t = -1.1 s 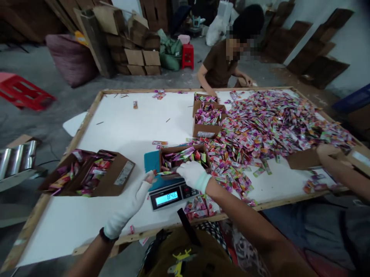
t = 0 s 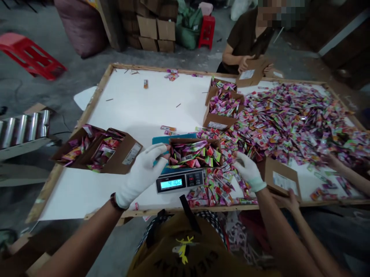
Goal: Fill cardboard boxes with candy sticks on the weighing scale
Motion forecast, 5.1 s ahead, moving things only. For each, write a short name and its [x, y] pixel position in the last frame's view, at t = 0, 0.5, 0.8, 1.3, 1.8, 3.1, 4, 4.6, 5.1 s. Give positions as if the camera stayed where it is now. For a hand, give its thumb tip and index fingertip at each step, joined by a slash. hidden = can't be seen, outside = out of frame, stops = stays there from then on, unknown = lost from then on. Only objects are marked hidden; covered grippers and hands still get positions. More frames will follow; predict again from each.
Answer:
handful of candy sticks: [232, 158] [206, 146] hidden hidden hidden hidden hidden hidden hidden
handful of candy sticks: hidden hidden hidden [194, 147] [201, 146] [226, 143] hidden hidden hidden
left hand: [167, 156]/[170, 148] [175, 163]/[178, 156] [153, 164]/[156, 158] [155, 164]/[157, 158] [151, 170]/[153, 162] [159, 159]/[160, 153] [150, 181]/[150, 175] [149, 182]/[150, 176] [148, 161]/[151, 155]
right hand: [234, 161]/[233, 155] [209, 147]/[205, 146] [244, 148]/[238, 148] [197, 150]/[194, 143] [205, 147]/[199, 145] [227, 145]/[226, 146] [224, 185]/[220, 181] [213, 159]/[213, 152] [211, 160]/[209, 157]

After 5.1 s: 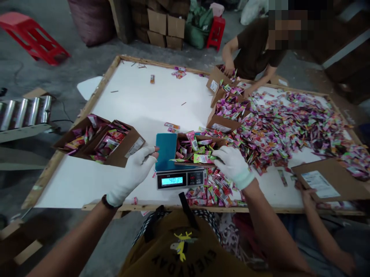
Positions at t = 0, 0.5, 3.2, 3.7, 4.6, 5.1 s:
cardboard box of candy sticks: [200, 151] [199, 149] [99, 138] stops
cardboard box of candy sticks: [227, 115] [227, 115] [186, 147] [180, 154] stops
cardboard box of candy sticks: [117, 144] [114, 143] [109, 117] stops
left hand: [155, 155]/[157, 151] [132, 161]/[131, 154] [145, 166]/[148, 161] [140, 187]/[141, 181] [148, 190]/[149, 182] [149, 194]/[149, 186]
right hand: [217, 160]/[214, 157] [208, 167]/[206, 160] [195, 161]/[189, 159] unknown

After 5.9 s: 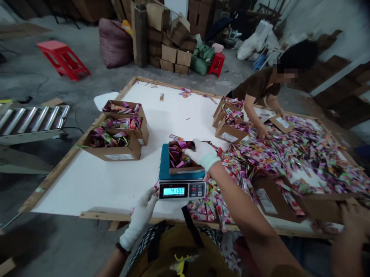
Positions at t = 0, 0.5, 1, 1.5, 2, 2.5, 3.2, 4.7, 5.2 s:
cardboard box of candy sticks: [232, 129] [232, 129] [232, 129] [232, 129] [232, 129] [232, 129] [232, 129] [235, 141] [229, 137]
handful of candy sticks: hidden [187, 151] [238, 142] hidden hidden hidden hidden hidden hidden
handful of candy sticks: hidden hidden hidden [184, 148] [198, 146] hidden hidden hidden hidden
right hand: [183, 149]/[192, 146] [183, 153]/[191, 148] [232, 143]/[231, 143] [184, 151]/[185, 148] [194, 147]/[195, 147] [237, 165]/[238, 157] [195, 156]/[190, 153] [242, 149]/[238, 144] [232, 143]/[233, 143]

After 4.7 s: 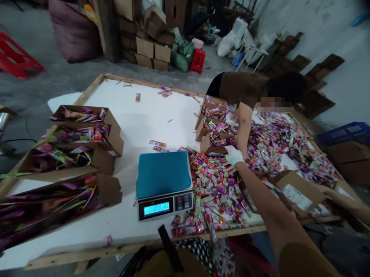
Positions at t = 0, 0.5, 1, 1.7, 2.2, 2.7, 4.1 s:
cardboard box of candy sticks: [220, 144] [213, 142] [170, 176] [170, 179] stops
handful of candy sticks: hidden hidden hidden [206, 191] [212, 182] hidden hidden
right hand: [227, 153]/[223, 148] [217, 150]/[217, 149] [163, 197]/[161, 195] [206, 194]/[212, 180] [219, 190]/[215, 188] unknown

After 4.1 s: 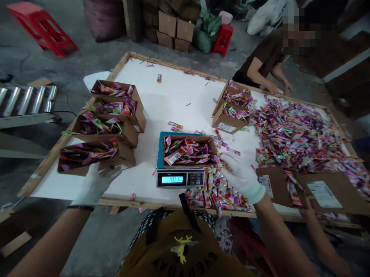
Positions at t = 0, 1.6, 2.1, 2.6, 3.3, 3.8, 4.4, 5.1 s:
cardboard box of candy sticks: [95, 156] [88, 120] stops
cardboard box of candy sticks: [190, 152] hidden [94, 149] [100, 149] stops
cardboard box of candy sticks: [231, 118] hidden hidden [184, 152] stops
handful of candy sticks: hidden hidden hidden hidden hidden [194, 137] [218, 145] [232, 142]

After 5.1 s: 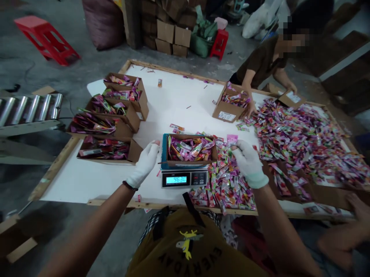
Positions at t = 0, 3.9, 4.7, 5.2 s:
left hand: [158, 143]/[161, 145] [155, 196]/[156, 194] [143, 155]/[142, 153] [159, 158]/[158, 155]
right hand: [232, 147]/[231, 149] [221, 144]/[216, 140] [255, 159]/[252, 152] [220, 171]/[220, 164]

